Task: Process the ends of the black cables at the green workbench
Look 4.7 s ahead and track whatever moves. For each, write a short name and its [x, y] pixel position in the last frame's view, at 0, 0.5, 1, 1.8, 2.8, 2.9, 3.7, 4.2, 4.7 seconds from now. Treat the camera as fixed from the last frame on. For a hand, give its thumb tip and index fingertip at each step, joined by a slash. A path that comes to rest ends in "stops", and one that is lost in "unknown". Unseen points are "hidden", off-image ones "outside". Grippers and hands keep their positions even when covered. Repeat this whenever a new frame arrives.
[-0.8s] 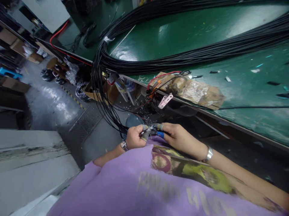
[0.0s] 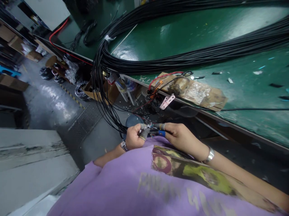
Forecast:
bunch of black cable ends: [142, 130] [146, 127] [147, 124] [144, 126] [149, 124] [148, 124] [150, 123] [149, 124] [152, 127]
small black-handled snips: [157, 129] [160, 127] [161, 126] [167, 126] [160, 125] [161, 129] [165, 126] [169, 125] [162, 128]
left hand: [151, 130]/[147, 132] [159, 133]/[151, 141] [160, 131]/[152, 135] [155, 132]/[148, 136] [160, 131]/[149, 133] [159, 132]/[148, 133] [157, 131]/[152, 134] [158, 130]/[151, 133] [151, 133]/[152, 135]
right hand: [160, 131]/[161, 137] [155, 128]/[159, 131] [155, 130]/[157, 126] [163, 125]/[164, 129] [163, 129]/[167, 130] [162, 136]/[167, 137] [161, 128]/[163, 131] [161, 122]/[163, 128] [166, 133]/[163, 133]

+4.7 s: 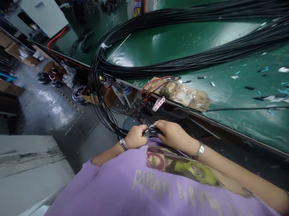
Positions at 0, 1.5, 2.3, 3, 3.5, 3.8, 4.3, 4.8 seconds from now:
bunch of black cable ends: [147, 129] [140, 126] [145, 129] [138, 121] stops
left hand: [146, 135]/[147, 136] [153, 131]/[144, 135] [153, 135]/[148, 136] [150, 125]/[143, 135] [149, 124]/[141, 135] [149, 125]/[141, 135] [150, 125]/[141, 136] [150, 125]/[143, 134]
right hand: [160, 133]/[157, 134] [151, 126]/[155, 128] [155, 132]/[157, 133] [157, 126]/[154, 124] [159, 129]/[157, 134] [157, 129]/[157, 135] [160, 129]/[159, 135] [161, 129]/[161, 135]

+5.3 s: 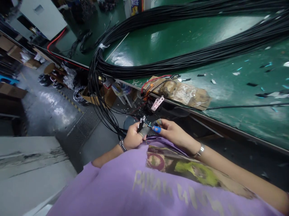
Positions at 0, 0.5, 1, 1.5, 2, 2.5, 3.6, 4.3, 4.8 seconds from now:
bunch of black cable ends: [141, 125] [140, 125] [142, 127] [143, 128] [144, 125] [147, 127] [145, 124] stops
small black-handled snips: [156, 126] [160, 127] [159, 128] [158, 128] [158, 128] [155, 126] [156, 128] [164, 126] [163, 127]
left hand: [155, 128]/[146, 133] [153, 128]/[145, 135] [152, 131]/[146, 136] [151, 132]/[147, 136] [150, 131]/[148, 134] [149, 136]/[149, 135] [155, 129]/[147, 135] stops
right hand: [150, 128]/[154, 129] [155, 128]/[155, 127] [153, 129]/[153, 131] [156, 130]/[154, 129] [161, 131]/[156, 129] [158, 129]/[158, 129] [156, 130]/[161, 128] [154, 125]/[160, 128] [153, 128]/[159, 130]

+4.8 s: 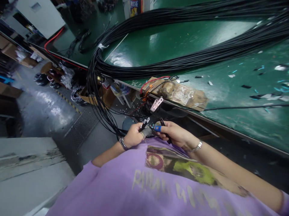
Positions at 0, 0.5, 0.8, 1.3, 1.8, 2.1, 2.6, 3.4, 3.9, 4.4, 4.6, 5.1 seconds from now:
bunch of black cable ends: [144, 125] [142, 125] [139, 120] [143, 124] [145, 127] [135, 125] [139, 126] [142, 126] [145, 129] stops
small black-handled snips: [162, 128] [155, 127] [155, 129] [158, 127] [158, 128] [165, 127] [160, 125] [158, 129] [159, 125] [162, 129] [158, 132] [162, 132]
left hand: [156, 131]/[146, 135] [152, 131]/[145, 135] [151, 124]/[145, 130] [154, 128]/[145, 133] [157, 134]/[146, 137] [148, 129]/[140, 134] [152, 128]/[144, 134] [156, 130]/[146, 135] [152, 132]/[148, 135] stops
right hand: [152, 128]/[158, 130] [161, 130]/[157, 131] [161, 133]/[158, 133] [154, 129]/[153, 130] [152, 133]/[157, 135] [159, 121]/[167, 127] [152, 128]/[155, 128] [152, 134]/[155, 134] [151, 124]/[157, 128] [153, 126]/[157, 130] [158, 134]/[157, 134] [163, 135]/[153, 128]

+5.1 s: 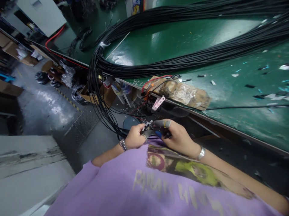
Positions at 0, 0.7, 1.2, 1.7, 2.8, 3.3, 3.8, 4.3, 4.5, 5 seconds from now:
bunch of black cable ends: [144, 128] [143, 124] [141, 122] [143, 123] [147, 132] [135, 123] [135, 124] [136, 123] [137, 122] [138, 125]
small black-handled snips: [163, 131] [159, 124] [159, 125] [157, 125] [159, 128] [157, 135] [156, 136] [157, 131] [156, 132] [154, 135]
left hand: [153, 132]/[149, 134] [156, 129]/[146, 134] [153, 126]/[147, 127] [153, 127]/[147, 129] [151, 135]/[150, 136] [141, 132]/[138, 132] [141, 133]/[139, 133] [141, 132]/[140, 132] [141, 132]/[140, 132] [144, 136]/[140, 134]
right hand: [164, 134]/[154, 127] [154, 121]/[155, 124] [152, 127]/[156, 120] [152, 125]/[155, 119] [155, 128]/[159, 131] [158, 134]/[144, 128] [157, 134]/[142, 131] [154, 133]/[147, 131] [153, 132]/[144, 133] [154, 134]/[150, 139]

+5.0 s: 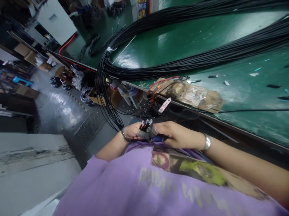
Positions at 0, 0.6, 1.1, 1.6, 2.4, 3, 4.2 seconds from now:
bunch of black cable ends: [144, 127] [143, 111] [148, 104] [150, 105] [150, 110] [149, 119] [146, 108]
small black-handled snips: [161, 137] [171, 114] [169, 113] [170, 114] [173, 119] [168, 127] [171, 115]
left hand: [150, 138]/[146, 136] [151, 121]/[146, 123] [156, 115]/[150, 116] [159, 114]/[154, 116] [159, 121]/[151, 122] [158, 127]/[150, 129] [159, 119]/[152, 120]
right hand: [161, 137]/[156, 141] [169, 101]/[166, 115] [166, 100]/[166, 110] [166, 100]/[166, 108] [172, 104]/[165, 117] [158, 132]/[164, 131] [170, 102]/[166, 113]

